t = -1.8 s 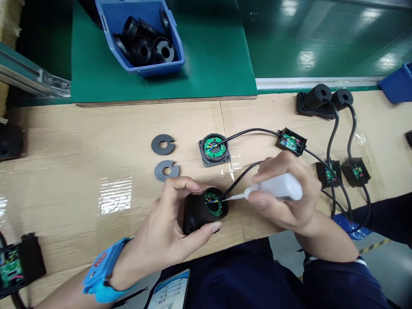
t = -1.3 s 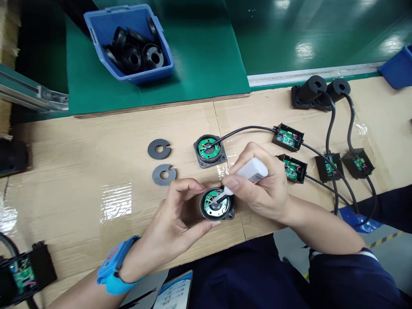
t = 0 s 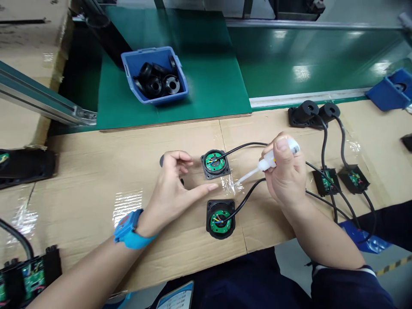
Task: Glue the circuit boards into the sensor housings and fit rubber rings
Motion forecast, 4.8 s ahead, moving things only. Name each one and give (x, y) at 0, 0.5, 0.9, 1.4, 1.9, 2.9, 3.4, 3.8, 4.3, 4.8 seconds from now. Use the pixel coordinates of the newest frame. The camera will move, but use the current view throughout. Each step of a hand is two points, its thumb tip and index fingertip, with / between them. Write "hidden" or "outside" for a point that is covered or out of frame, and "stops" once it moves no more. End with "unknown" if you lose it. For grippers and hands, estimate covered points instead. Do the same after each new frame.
white glue bottle: (276, 156) (279, 147) (279, 149) (279, 150) (284, 153) (281, 139) (231, 87) (223, 86) stops
left hand: (215, 186)/(192, 160) (216, 178)/(200, 147) (188, 169)/(194, 160) (157, 138)/(161, 136) unknown
right hand: (276, 137)/(273, 157) (286, 125)/(275, 149) (293, 123)/(276, 147) (297, 123)/(277, 148) (297, 127)/(280, 147) (300, 115)/(279, 137) (221, 76)/(231, 78) (213, 97)/(224, 81) (250, 126)/(258, 115) (256, 188)/(253, 178)

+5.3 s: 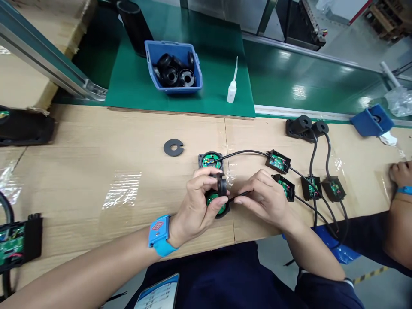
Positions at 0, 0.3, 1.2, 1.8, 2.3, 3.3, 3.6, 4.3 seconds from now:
black sensor housing with cabled box: (218, 203) (218, 203) (216, 191) (219, 198) (215, 201) stops
black slotted rubber ring: (221, 185) (207, 186) (216, 195) (222, 201) (215, 200) stops
left hand: (225, 198)/(219, 185) (211, 202)/(197, 182) (219, 212)/(239, 181) (211, 211)/(230, 189) (227, 192)/(231, 180) (202, 185)/(213, 178) (187, 190)/(192, 188) (169, 185)/(172, 197)

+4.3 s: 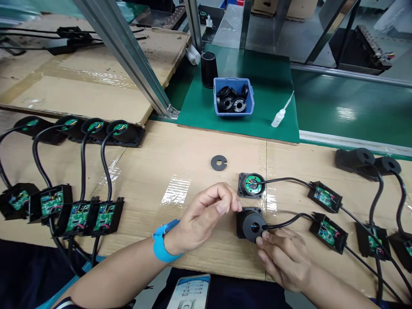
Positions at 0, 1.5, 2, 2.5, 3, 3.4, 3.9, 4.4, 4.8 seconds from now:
black sensor housing with cabled box: (250, 223) (250, 223) (251, 221) (255, 220) (251, 222) (256, 222) (253, 225) (258, 222) (316, 166)
black slotted rubber ring: (254, 227) (255, 227) (253, 224) (257, 224) (253, 225) (254, 226) (251, 228) (272, 224) (320, 164)
left hand: (230, 204)/(227, 214) (232, 204)/(226, 188) (247, 224)/(247, 217) (244, 238)/(264, 234) (251, 227)/(262, 206) (250, 235)/(262, 227) (252, 241)/(256, 235) (272, 238)/(275, 229) (320, 171)/(323, 165)
right hand: (266, 245)/(259, 244) (265, 244)/(258, 244) (261, 248)/(256, 244) (261, 251)/(259, 244) (258, 251)/(259, 245) (299, 231)/(290, 228) (293, 224)/(286, 222) (307, 235)/(305, 231) (389, 203)/(377, 192)

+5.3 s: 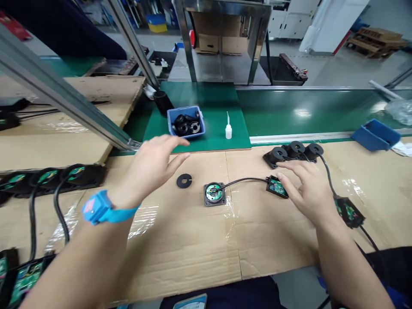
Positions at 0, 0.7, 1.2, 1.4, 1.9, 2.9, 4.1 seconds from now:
white glue bottle: (229, 130) (238, 131) (262, 172) (259, 180) (250, 200) (241, 205) (250, 199)
black sensor housing with cabled box: (214, 193) (211, 194) (202, 216) (201, 216) (201, 219) (199, 219) (208, 221)
left hand: (193, 156)/(192, 147) (218, 203)/(211, 188) (206, 220)/(204, 200) (206, 221)/(203, 201) (205, 224)/(203, 205) (205, 223)/(203, 207) (211, 237)/(211, 209)
right hand: (279, 174)/(277, 164) (231, 132)/(233, 133) (270, 162)/(259, 171) (261, 171)/(257, 175) (243, 200)/(242, 198) (234, 210)/(233, 200) (243, 200)/(239, 197)

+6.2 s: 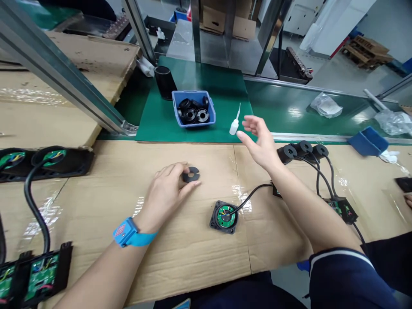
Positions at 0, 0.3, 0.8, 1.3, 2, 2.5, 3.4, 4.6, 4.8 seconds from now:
black sensor housing with cabled box: (224, 216) (224, 216) (224, 216) (230, 217) (230, 215) (230, 215) (230, 217) (233, 215) (232, 213)
black slotted rubber ring: (191, 174) (207, 180) (228, 198) (235, 216) (236, 213) (233, 213) (233, 217) (239, 213) (238, 211)
left hand: (199, 180)/(190, 176) (209, 187)/(199, 158) (229, 208)/(213, 176) (229, 239)/(233, 207) (233, 232)/(236, 207) (234, 239)/(237, 209) (227, 213)/(240, 196) (228, 247)/(209, 243) (230, 234)/(222, 238)
right hand: (237, 137)/(242, 125) (247, 190)/(243, 192) (246, 218)/(253, 216) (251, 222)/(257, 224) (247, 240)/(250, 228) (233, 245)/(234, 237) (233, 244)/(234, 237) (236, 246)/(233, 237) (237, 250)/(234, 241)

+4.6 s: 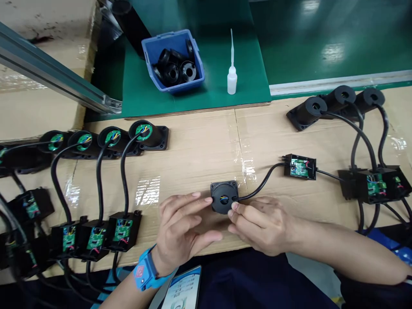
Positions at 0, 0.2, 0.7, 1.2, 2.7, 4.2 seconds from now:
black sensor housing with cabled box: (224, 197) (225, 194) (232, 191) (233, 192) (280, 128) (290, 121)
black slotted rubber ring: (316, 106) (316, 106) (316, 106) (316, 106) (316, 106) (292, 119)
black slotted rubber ring: (223, 198) (224, 199) (228, 195) (228, 197) (313, 110) (313, 110)
left hand: (222, 228)/(200, 225) (228, 213)/(215, 219) (226, 208)/(225, 204) (228, 207)/(224, 202) (263, 165)/(268, 148) (282, 131)/(285, 125)
right hand: (233, 227)/(231, 217) (234, 231)/(232, 220) (236, 223)/(237, 218) (234, 259)/(239, 255) (307, 142)/(308, 140) (258, 182)/(255, 180)

